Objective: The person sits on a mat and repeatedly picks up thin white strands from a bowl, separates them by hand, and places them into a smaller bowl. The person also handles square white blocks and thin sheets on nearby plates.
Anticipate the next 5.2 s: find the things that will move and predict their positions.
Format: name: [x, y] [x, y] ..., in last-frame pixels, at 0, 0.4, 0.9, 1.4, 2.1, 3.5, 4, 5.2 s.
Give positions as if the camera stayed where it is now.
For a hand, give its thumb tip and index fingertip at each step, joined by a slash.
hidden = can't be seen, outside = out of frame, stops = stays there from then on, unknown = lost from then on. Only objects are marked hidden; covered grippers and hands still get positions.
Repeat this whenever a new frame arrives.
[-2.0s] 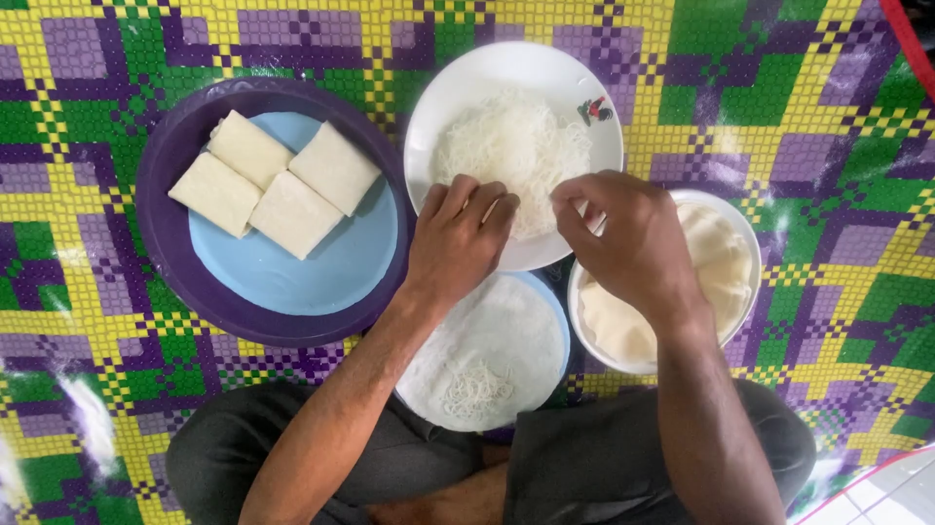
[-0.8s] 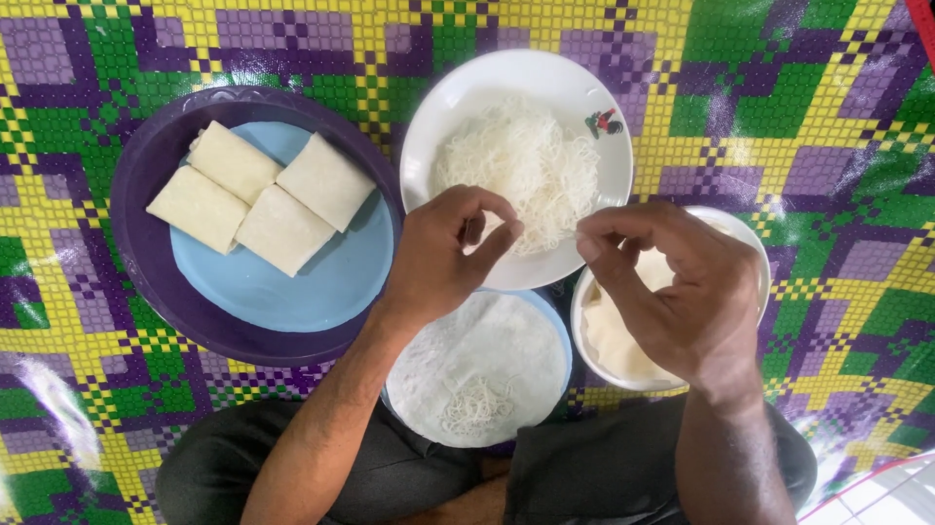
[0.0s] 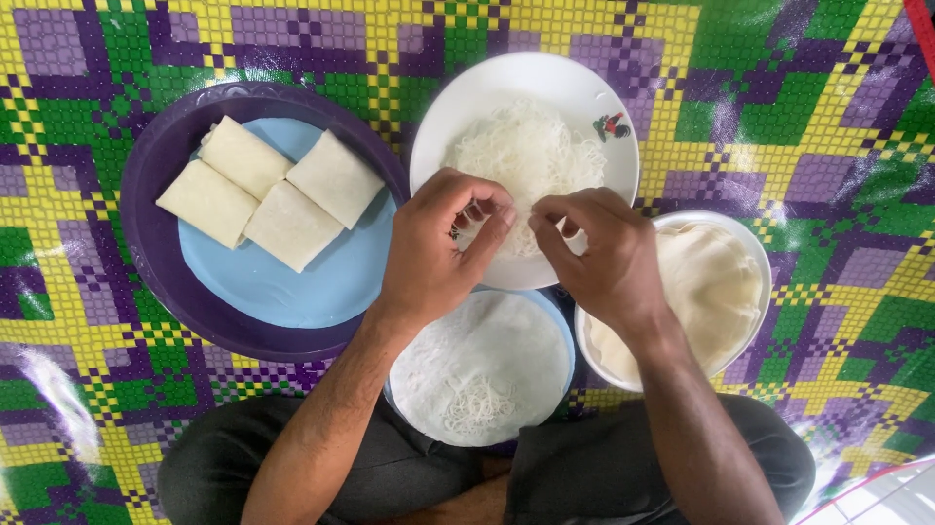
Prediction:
pinch of thin white noodles: [508, 214] [564, 223] [520, 218] [505, 202] [517, 232] [551, 223] [502, 229] [578, 259]
left hand: [513, 209]/[510, 202] [494, 214]/[501, 207] [525, 230]/[517, 222] [511, 212]/[507, 202] [522, 234]/[508, 232] [505, 219]/[507, 221] [520, 244]/[517, 235] [552, 266]/[551, 266]
right hand: [531, 216]/[537, 214] [577, 215]/[561, 212] [537, 218]/[534, 202] [567, 220]/[563, 218] [565, 241]/[573, 223] [570, 230]/[572, 227] [530, 221]/[528, 213] [622, 273]/[622, 254]

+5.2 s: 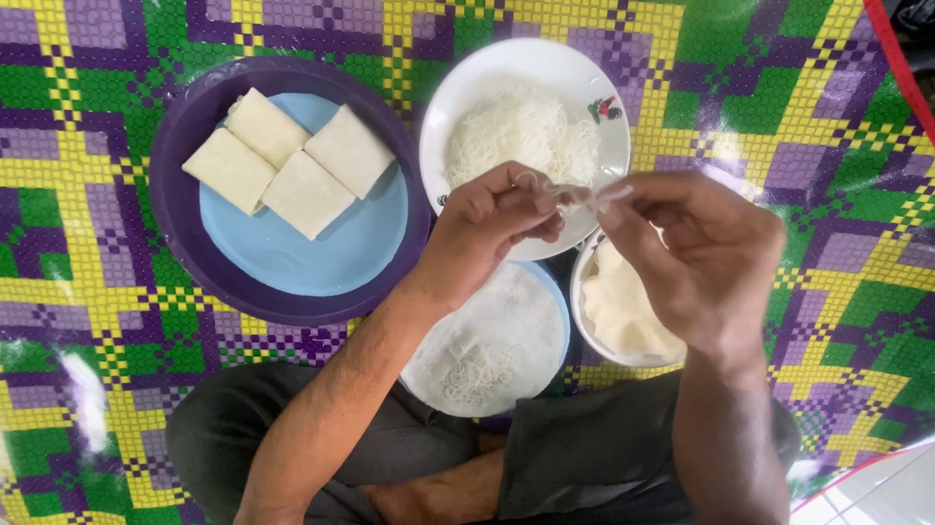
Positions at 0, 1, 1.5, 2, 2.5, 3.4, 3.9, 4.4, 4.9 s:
pinch of thin white noodles: [573, 197] [551, 447] [480, 465] [460, 463] [486, 481] [490, 439] [491, 457] [491, 469] [469, 458]
left hand: [550, 206]/[549, 208] [535, 486]/[533, 481] [475, 462]/[477, 457] [455, 466]/[459, 462] [468, 519]/[472, 507] [470, 441]/[480, 416] [507, 459]/[497, 418] [489, 452]/[493, 441] [459, 434]/[469, 420]
right hand: [611, 206]/[611, 189] [574, 421]/[565, 415] [500, 475]/[497, 466] [503, 473]/[479, 454] [491, 454]/[479, 425] [516, 442]/[512, 422] [514, 474]/[506, 456] [507, 495]/[495, 481] [496, 477]/[484, 459]

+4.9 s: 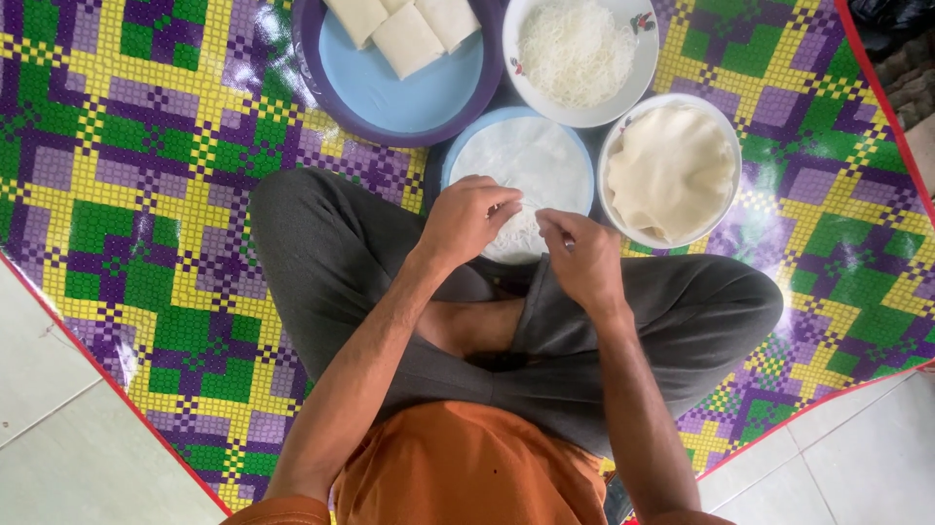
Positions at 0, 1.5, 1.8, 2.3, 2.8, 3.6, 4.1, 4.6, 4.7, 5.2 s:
left hand: [516, 203]/[525, 195] [515, 209]/[517, 213] [511, 208]/[527, 193] [515, 220]/[515, 205] [492, 205]/[514, 185] [519, 222]/[527, 195] [517, 215]/[512, 214] [572, 100]/[563, 101] [574, 77]/[573, 68] [561, 46]/[562, 45]
right hand: [547, 222]/[538, 210] [545, 221]/[540, 215] [552, 211]/[539, 197] [533, 214]/[530, 207] [530, 217]/[529, 200] [535, 216]/[534, 209] [543, 213]/[534, 205] [586, 62]/[592, 47] [578, 68]/[585, 60] [635, 3]/[627, 5]

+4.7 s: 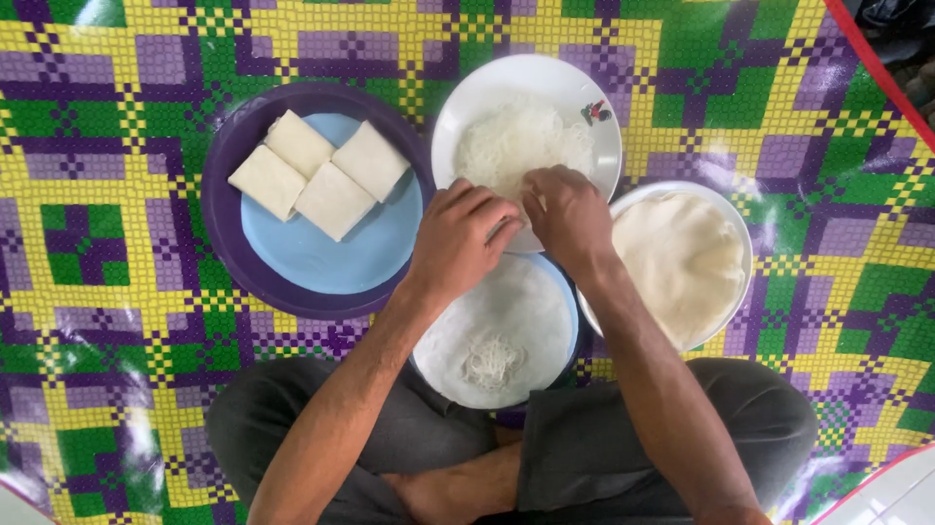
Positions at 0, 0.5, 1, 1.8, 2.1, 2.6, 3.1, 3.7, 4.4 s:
pinch of thin white noodles: hidden [548, 161] [517, 161] [525, 168] [504, 155] [512, 157] [516, 170] [526, 158] [528, 191]
left hand: [519, 224]/[515, 216] [499, 181]/[500, 178] [498, 160]/[498, 164] [496, 173]/[498, 175] [503, 158]/[504, 159] [503, 158]/[501, 155] [503, 172]/[505, 168] [518, 171]/[519, 156] [518, 192]/[528, 185]
right hand: [525, 193]/[532, 180] [565, 157]/[557, 157] [543, 158]/[527, 152] [550, 161]/[537, 161] [537, 166]/[528, 158] [542, 155]/[538, 156] [526, 172]/[525, 158] [557, 149]/[550, 148] [541, 185]/[526, 182]

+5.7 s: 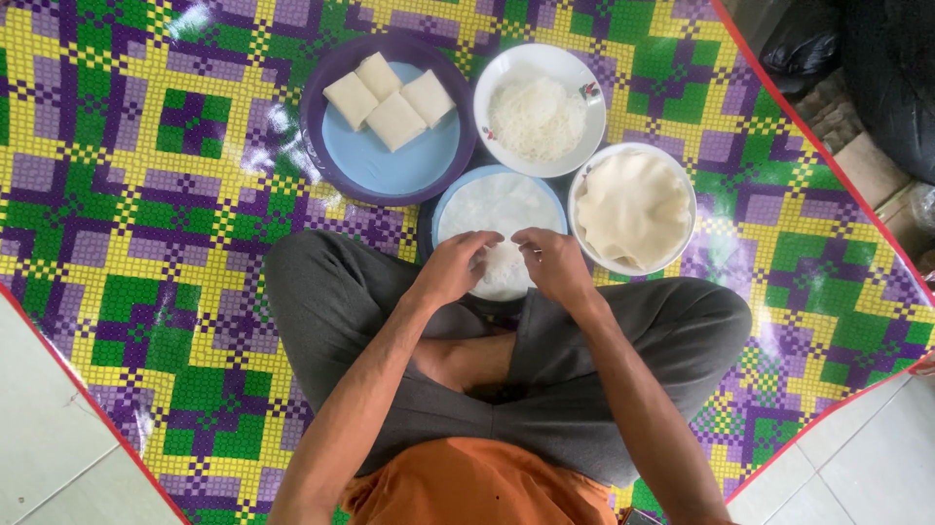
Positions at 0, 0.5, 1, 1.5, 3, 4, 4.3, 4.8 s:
pinch of thin white noodles: hidden hidden hidden hidden hidden [579, 61] [542, 58] [539, 100]
left hand: [484, 264]/[501, 238] [492, 265]/[506, 243] [493, 255]/[511, 240] [498, 255]/[504, 249] [532, 209]/[513, 218] [528, 101]/[527, 103] [539, 63]/[538, 70] [531, 100]/[539, 87]
right hand: [525, 250]/[514, 234] [511, 270]/[513, 250] [522, 248]/[519, 238] [519, 263]/[515, 254] [557, 133]/[552, 134] [588, 63]/[582, 57] [594, 62]/[588, 50] [546, 107]/[544, 101]

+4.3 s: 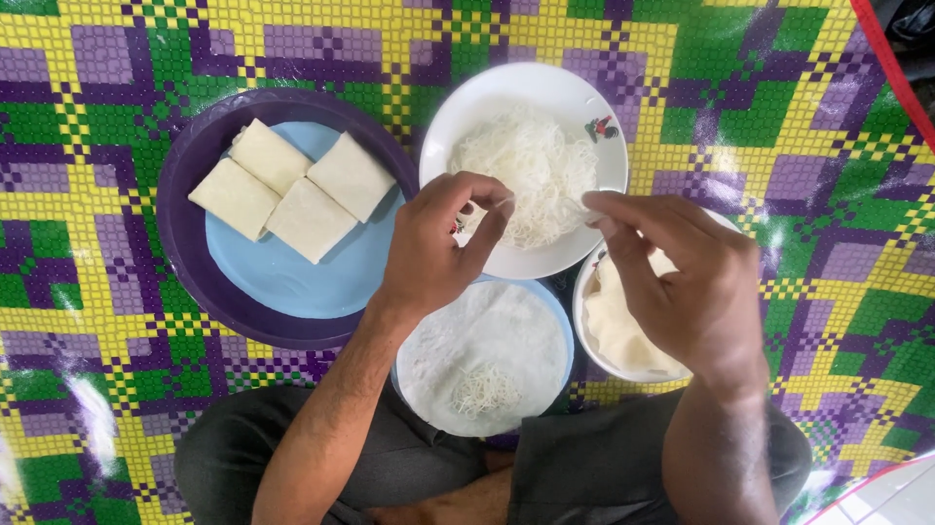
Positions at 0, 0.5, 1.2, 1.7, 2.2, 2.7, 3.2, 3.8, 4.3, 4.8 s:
pinch of thin white noodles: [511, 201] [519, 196] [524, 206] [524, 198] [567, 205] [522, 209] [521, 197] [536, 203] [522, 199] [515, 196]
left hand: [507, 207]/[507, 206] [505, 207]/[515, 195] [513, 207]/[511, 203] [510, 200]/[520, 188] [505, 202]/[510, 181] [516, 204]/[503, 204] [516, 201]/[508, 189] [507, 208]/[513, 191] [509, 197]/[511, 196] [510, 195]/[517, 181]
right hand: [610, 221]/[598, 198] [532, 196]/[528, 181] [586, 207]/[579, 206] [541, 200]/[531, 189] [590, 203]/[579, 204] [578, 218]/[575, 204] [528, 202]/[524, 185] [587, 213]/[575, 208] [558, 209]/[541, 197] [526, 200]/[524, 192]

